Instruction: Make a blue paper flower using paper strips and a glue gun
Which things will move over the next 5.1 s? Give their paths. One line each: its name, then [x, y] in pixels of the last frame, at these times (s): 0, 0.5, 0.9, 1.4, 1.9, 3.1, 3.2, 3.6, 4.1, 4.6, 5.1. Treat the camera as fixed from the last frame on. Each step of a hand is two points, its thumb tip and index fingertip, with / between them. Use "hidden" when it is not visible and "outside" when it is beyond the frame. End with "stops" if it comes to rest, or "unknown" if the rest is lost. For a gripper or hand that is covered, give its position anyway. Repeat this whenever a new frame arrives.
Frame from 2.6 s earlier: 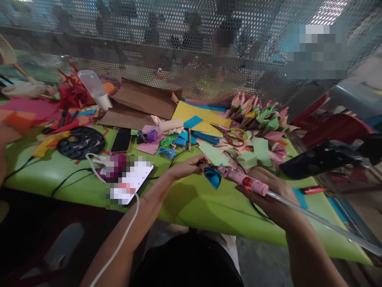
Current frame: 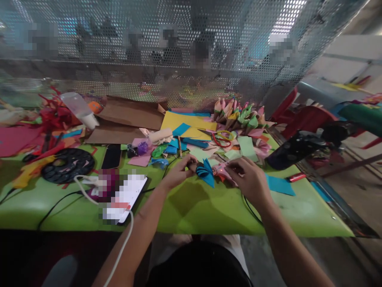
blue paper flower: [205, 171] [208, 174] [208, 175] [208, 176] [209, 177] [210, 180] stops
left hand: [197, 174]/[196, 166] [195, 174]/[196, 167] [195, 174]/[197, 167] [197, 175]/[198, 168] [195, 177]/[199, 169] [197, 177]/[199, 172] [197, 177]/[199, 173] [196, 177]/[200, 173] [198, 177]/[200, 173] [198, 177]/[200, 177] [197, 179]/[199, 180]
right hand: [226, 167]/[227, 170] [213, 168]/[212, 170] [211, 168]/[213, 170] [212, 168]/[212, 172] [210, 169]/[214, 172] [215, 168]/[213, 176] [216, 169]/[212, 175] [215, 168]/[212, 176] [213, 169]/[212, 176] stops

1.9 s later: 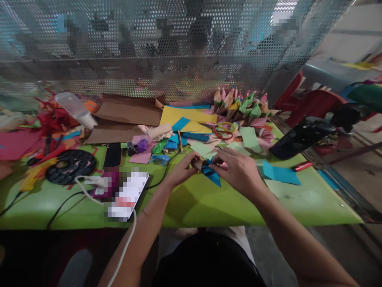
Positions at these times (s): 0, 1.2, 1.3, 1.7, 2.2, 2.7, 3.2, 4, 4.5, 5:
left hand: [197, 171]/[200, 164] [198, 172]/[201, 167] [199, 172]/[200, 167] [198, 171]/[201, 167] [199, 171]/[202, 168] [199, 172]/[201, 171] [199, 173]/[201, 175] [199, 174]/[204, 174] [199, 175]/[203, 175] [199, 169]/[202, 169]
right hand: [212, 163]/[215, 165] [216, 161]/[215, 169] [217, 162]/[213, 169] [216, 162]/[214, 170] [214, 163]/[213, 170] [211, 164]/[214, 170] [212, 164]/[215, 171] [210, 163]/[213, 169] [210, 165]/[211, 171] [208, 162]/[207, 162]

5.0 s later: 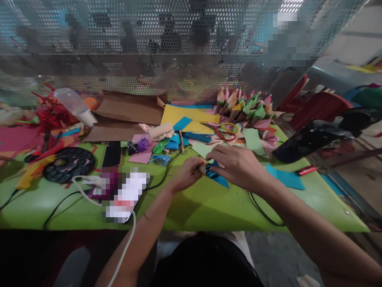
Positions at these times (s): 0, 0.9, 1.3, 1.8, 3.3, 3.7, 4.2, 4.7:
blue paper flower: [215, 173] [213, 175] [214, 176] [213, 177] [212, 176] [217, 186] [216, 176] [207, 159]
left hand: [201, 171]/[204, 171] [201, 171]/[204, 171] [199, 173]/[203, 174] [200, 174]/[204, 174] [201, 171]/[203, 172] [202, 179]/[205, 178] [202, 177]/[203, 175] [199, 165]/[197, 162]
right hand: [211, 164]/[210, 164] [211, 163]/[211, 167] [211, 162]/[212, 168] [207, 166]/[212, 171] [209, 165]/[209, 169] [213, 169]/[212, 177] [213, 166]/[212, 168] [233, 165]/[231, 164]

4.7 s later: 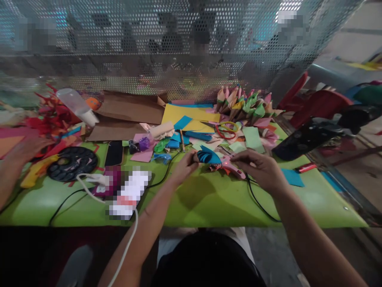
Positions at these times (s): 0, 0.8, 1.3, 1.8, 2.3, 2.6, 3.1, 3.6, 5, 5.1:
blue paper flower: [208, 157] [173, 131] [185, 135] [191, 139] [197, 142] [200, 145] stops
wooden pencil-like stick: [182, 140] [182, 140] [192, 140] [206, 140] [232, 140] [232, 143] [230, 144] [231, 143] stops
left hand: [200, 163]/[197, 160] [178, 146]/[178, 143] [186, 147]/[183, 145] [188, 149]/[185, 147] [191, 154]/[188, 151] [194, 157]/[191, 153] [199, 158]/[196, 154] [199, 156]/[193, 159] stops
right hand: [233, 162]/[231, 162] [229, 163]/[228, 165] [181, 143]/[182, 142] unknown

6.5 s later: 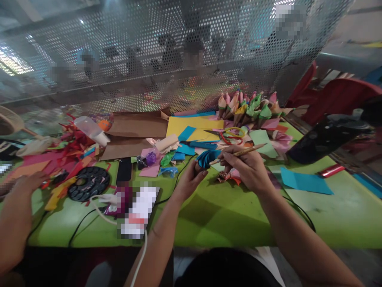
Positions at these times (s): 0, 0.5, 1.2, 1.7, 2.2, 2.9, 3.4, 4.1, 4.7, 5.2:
wooden pencil-like stick: [239, 154] [237, 158] [243, 159] [242, 160] [241, 158] [240, 166] [242, 162] [235, 158] stops
right hand: [221, 155]/[218, 161] [218, 160]/[217, 167] [226, 157]/[222, 162] [224, 158]/[219, 163] [224, 157]/[220, 162] [220, 164]/[216, 169] [224, 160]/[220, 163] [217, 158]/[215, 165] stops

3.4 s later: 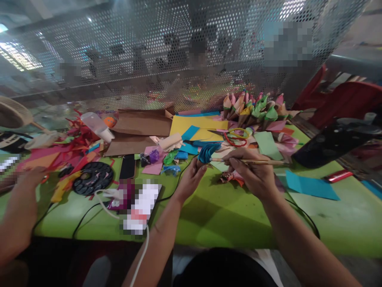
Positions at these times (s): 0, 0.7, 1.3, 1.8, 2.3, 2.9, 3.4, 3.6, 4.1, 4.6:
blue paper flower: [208, 152] [212, 154] [213, 157] [214, 158] [214, 154] [211, 153] [209, 151] [207, 150] [203, 148] [203, 149]
wooden pencil-like stick: [247, 162] [239, 158] [239, 158] [238, 159] [239, 161] [243, 156] [235, 165] [230, 173] [235, 172] [245, 159]
left hand: [207, 165]/[206, 164] [207, 166]/[206, 168] [209, 168]/[207, 168] [209, 168]/[207, 171] [207, 166]/[208, 167] [205, 164]/[208, 163] [204, 163]/[207, 162] [201, 162]/[205, 162] [199, 160]/[203, 162] [199, 160]/[197, 162]
right hand: [228, 160]/[224, 162] [222, 158]/[219, 164] [222, 158]/[219, 163] [221, 158]/[219, 165] [222, 159]/[219, 165] [228, 154]/[223, 159] [220, 163]/[215, 167] [217, 169]/[209, 171] [221, 168]/[213, 169] [226, 165]/[224, 170]

